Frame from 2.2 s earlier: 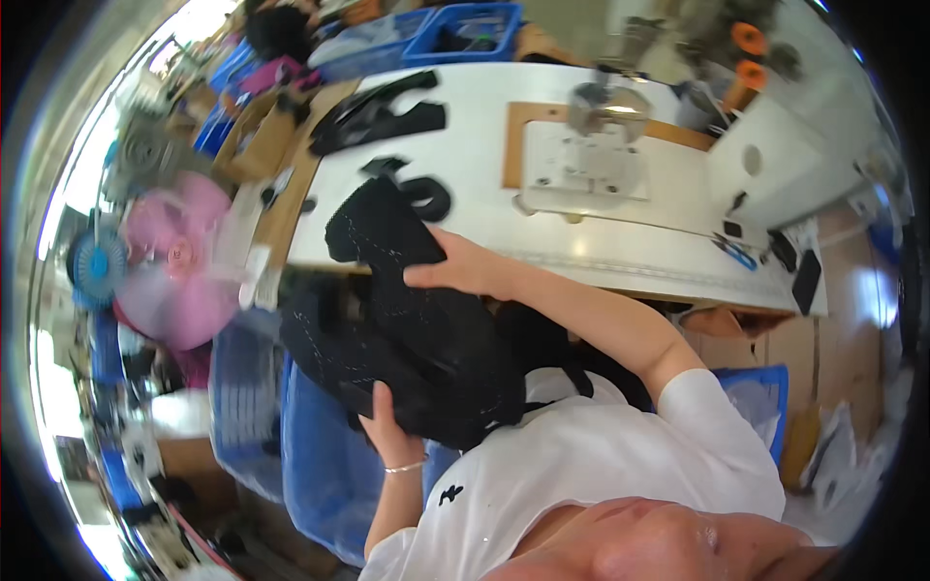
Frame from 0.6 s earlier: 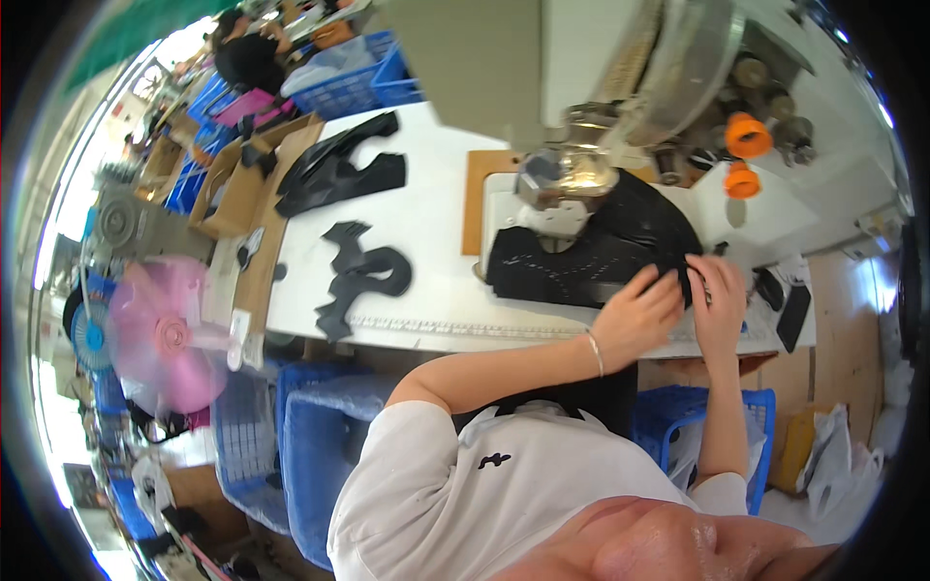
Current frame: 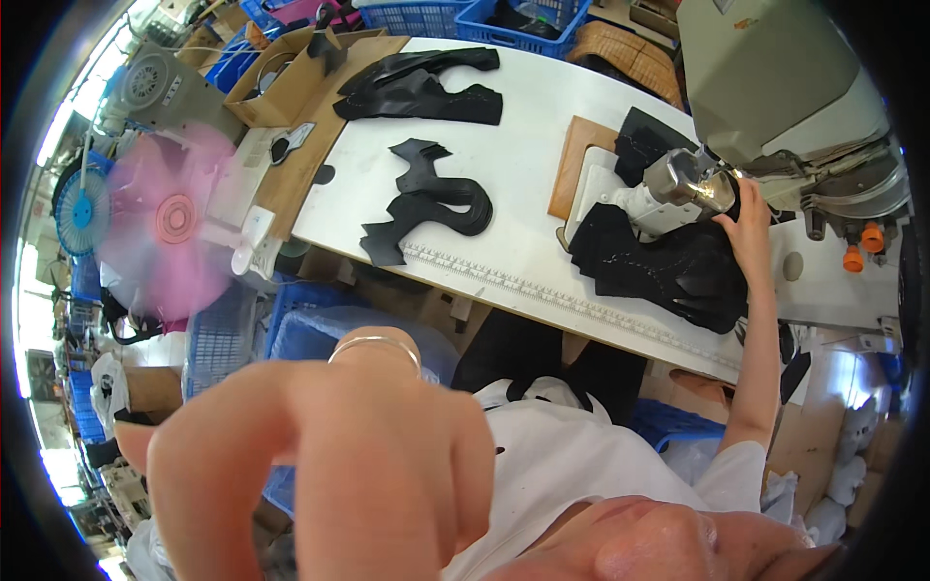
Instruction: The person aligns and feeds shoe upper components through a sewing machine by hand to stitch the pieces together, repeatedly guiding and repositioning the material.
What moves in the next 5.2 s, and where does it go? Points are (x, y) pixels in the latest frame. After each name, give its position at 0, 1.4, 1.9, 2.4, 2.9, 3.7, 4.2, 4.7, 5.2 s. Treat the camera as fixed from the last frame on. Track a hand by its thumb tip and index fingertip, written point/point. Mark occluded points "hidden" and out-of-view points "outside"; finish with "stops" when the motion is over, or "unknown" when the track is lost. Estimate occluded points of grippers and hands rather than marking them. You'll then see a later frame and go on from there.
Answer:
stack of black shoe uppers: (676, 269) (713, 295) stops
black mesh shoe upper: hidden (686, 243) (704, 258) (698, 263) (706, 260) (706, 257) (710, 243) (702, 242) (701, 237)
black curved overlay piece: hidden (566, 260) (720, 227) (713, 229) (730, 247) (734, 259) (712, 244) (703, 240) (701, 235)
left hand: (257, 580)/outside (549, 208)/(576, 189) (649, 238)/(688, 221) (670, 235)/(693, 218) (692, 237)/(702, 201) (695, 238)/(703, 205) (678, 214)/(690, 194) (676, 208)/(669, 182) (677, 211)/(669, 186)
right hand: (717, 212)/(735, 171) (714, 221)/(722, 220) (722, 223)/(732, 225) (728, 221)/(744, 227) (724, 213)/(724, 189) (730, 212)/(737, 212) (718, 259)/(723, 255) (713, 257)/(717, 267) (719, 252)/(731, 245)

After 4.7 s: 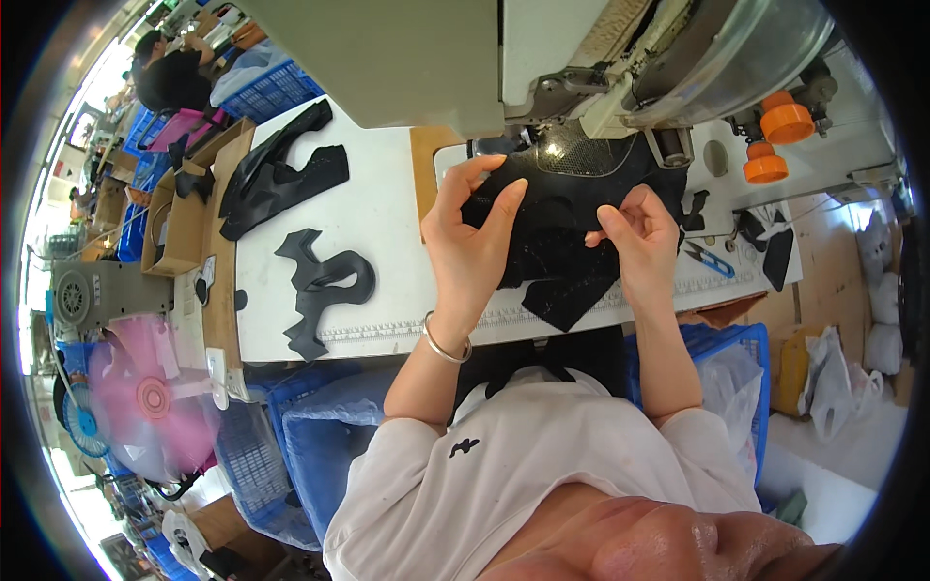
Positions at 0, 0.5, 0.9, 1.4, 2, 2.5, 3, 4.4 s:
black mesh shoe upper: (574, 203) (570, 198) (571, 170) (607, 197) (581, 215) stops
black curved overlay piece: (574, 200) (570, 195) (563, 173) (622, 196) (600, 236) (586, 249) (590, 257) (579, 247)
left hand: (521, 187)/(499, 164) (525, 188)/(502, 167) (588, 208)/(583, 175) (570, 202)/(575, 175) (520, 203)/(526, 187) (530, 237)/(563, 218) (558, 238)/(577, 224) (523, 213)/(542, 204)
right hand: (598, 209)/(610, 216) (604, 199)/(617, 183) (610, 175)/(614, 149) (623, 132)/(625, 122) (607, 161)/(608, 148) (617, 228)/(610, 227) (611, 228)/(615, 237) (606, 219)/(622, 232)

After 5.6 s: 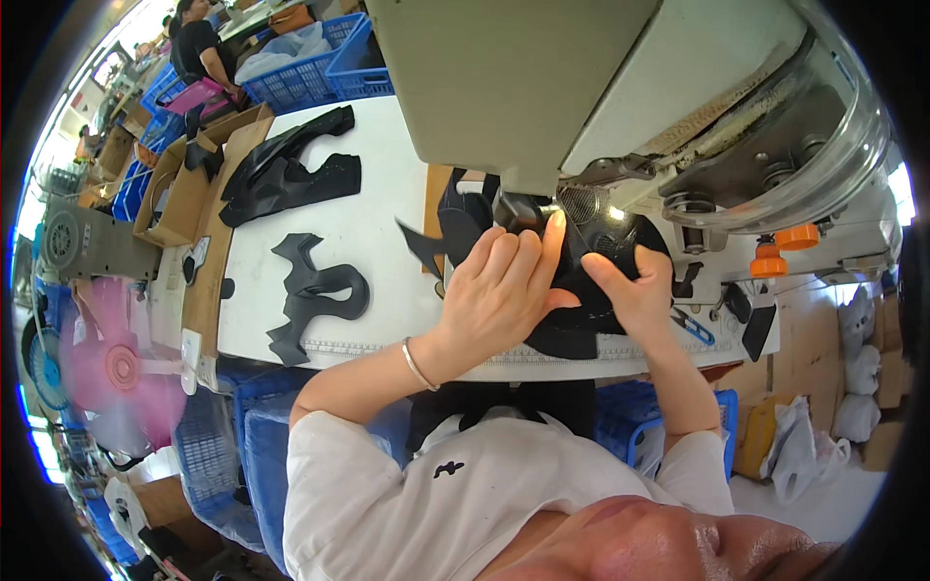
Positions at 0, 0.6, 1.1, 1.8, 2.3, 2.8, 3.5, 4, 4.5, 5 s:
black mesh shoe upper: (581, 247) (568, 228) (567, 223) (570, 232) (564, 231) (570, 234) (581, 230) (580, 231) (585, 233) (577, 234)
black curved overlay piece: (574, 276) (466, 209) (461, 201) (532, 209) (523, 206) (461, 192) (466, 192) (459, 196) (453, 197) (499, 260)
left hand: (573, 297)/(556, 221) (514, 280)/(528, 256) (511, 255)/(523, 239) (521, 228)/(522, 212) (525, 223)/(528, 208) (536, 225)/(537, 211) (533, 246)/(537, 216) (526, 251)/(539, 222) (538, 248)/(548, 216) (496, 242)/(520, 221)
right hand: (582, 257)/(589, 269) (554, 249)/(556, 254) (552, 236)/(554, 264) (558, 241)/(564, 269) (576, 224)/(574, 236) (593, 202)/(597, 228) (596, 264)/(576, 252) (546, 261)/(534, 247) (569, 246)/(556, 244) (517, 266)/(514, 256)

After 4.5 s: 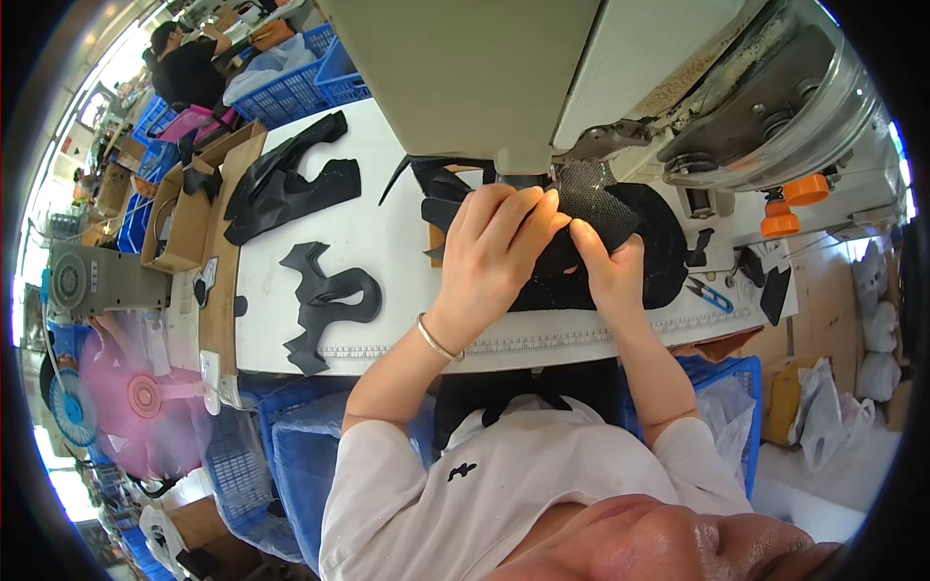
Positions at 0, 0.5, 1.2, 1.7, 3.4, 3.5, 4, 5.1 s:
black mesh shoe upper: (589, 211) (580, 212) (578, 207) (573, 207) (578, 228) (582, 228) (585, 228) (588, 221)
black curved overlay piece: (450, 189) (505, 247) (511, 254) (541, 244) (585, 263) (588, 263) (594, 265) (597, 243)
left hand: (543, 231)/(548, 197) (499, 230)/(521, 206) (507, 226)/(524, 203) (530, 215)/(536, 197) (531, 273)/(552, 255) (532, 273)/(553, 258) (541, 264)/(556, 266) (543, 236)/(562, 234)
right hand: (574, 226)/(561, 225) (523, 251)/(520, 242) (517, 250)/(513, 241) (523, 261)/(523, 271) (634, 251)/(641, 257) (633, 251)/(641, 257) (624, 247)/(630, 246) (633, 218)/(631, 216)

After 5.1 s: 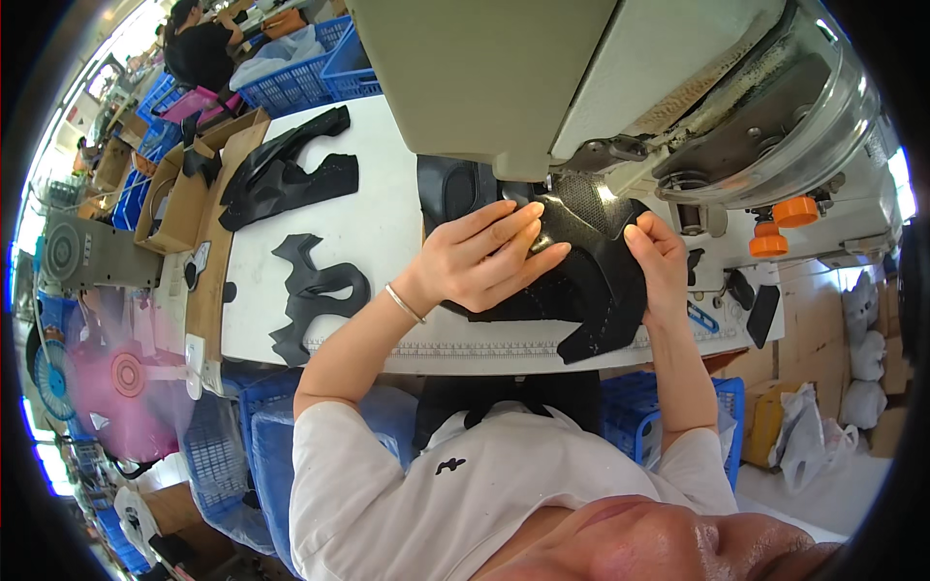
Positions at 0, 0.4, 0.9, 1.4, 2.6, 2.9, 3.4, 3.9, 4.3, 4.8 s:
black mesh shoe upper: (581, 232) (582, 231) (575, 228) (563, 213) (560, 200) (571, 200) (561, 188) (520, 194) (465, 226) (483, 255)
black curved overlay piece: (589, 254) (585, 259) (554, 257) (548, 227) (546, 212) (561, 203) (557, 191) (505, 216) (460, 239) (485, 278)
left hand: (535, 243)/(554, 243) (521, 232)/(543, 227) (507, 251)/(531, 220) (552, 272)/(560, 256) (560, 224)/(567, 214) (543, 231)/(558, 215) (524, 209)/(529, 196) (470, 139)/(469, 130) (480, 277)/(417, 205) (410, 272)/(413, 252)
right hand: (626, 232)/(624, 230) (610, 239)/(612, 237) (579, 248)/(593, 267) (575, 223)/(586, 249) (609, 205)/(610, 182) (608, 231)/(587, 193) (603, 218)/(577, 183) (572, 207)/(601, 198) (537, 285)/(534, 261) (526, 293)/(522, 279)

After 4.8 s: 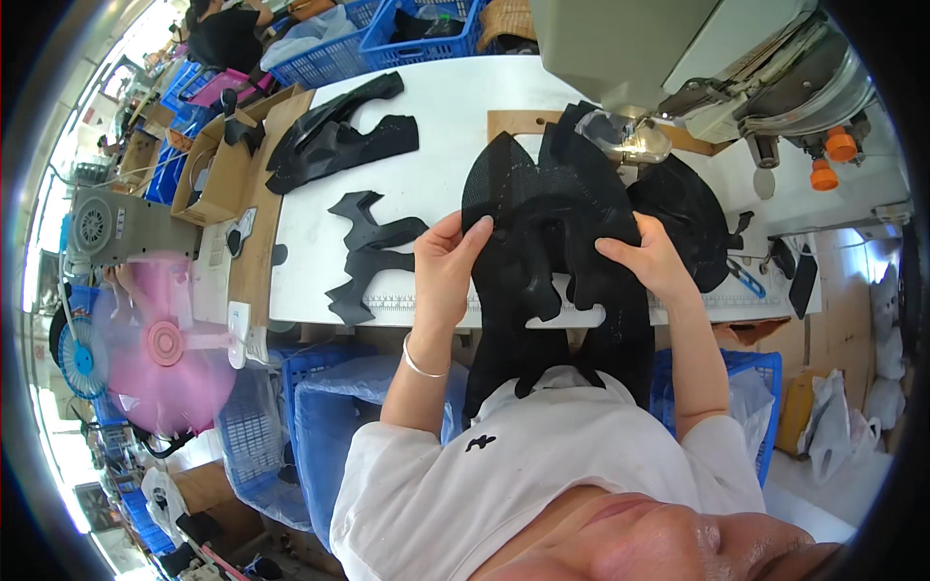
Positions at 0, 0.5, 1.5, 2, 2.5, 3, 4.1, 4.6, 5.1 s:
black mesh shoe upper: (552, 211) (367, 109) (348, 136) stops
black curved overlay piece: (555, 232) (349, 143) (333, 145) stops
black mesh shoe upper: hidden (653, 245) (711, 315) (662, 235) (664, 232) (665, 213) (660, 200) (655, 199) (647, 198)
black curved overlay piece: hidden hidden (381, 226) (663, 186) (674, 195) (709, 233) (661, 196) (653, 196) (645, 192)
left hand: (487, 221)/(488, 203) (297, 147)/(294, 137) (329, 222)/(342, 193) (598, 215)/(624, 191) (600, 211)/(628, 182) (631, 192)/(641, 160) (611, 184)/(593, 148) (607, 175)/(589, 150) (605, 176)/(592, 153)
right hand: (599, 245)/(592, 233) (678, 225)/(670, 200) (760, 288)/(763, 270) (672, 159)/(681, 158) (676, 163)/(687, 160) (678, 142)/(682, 145) (723, 197)/(741, 182) (674, 202)/(676, 204) (673, 202)/(699, 183)

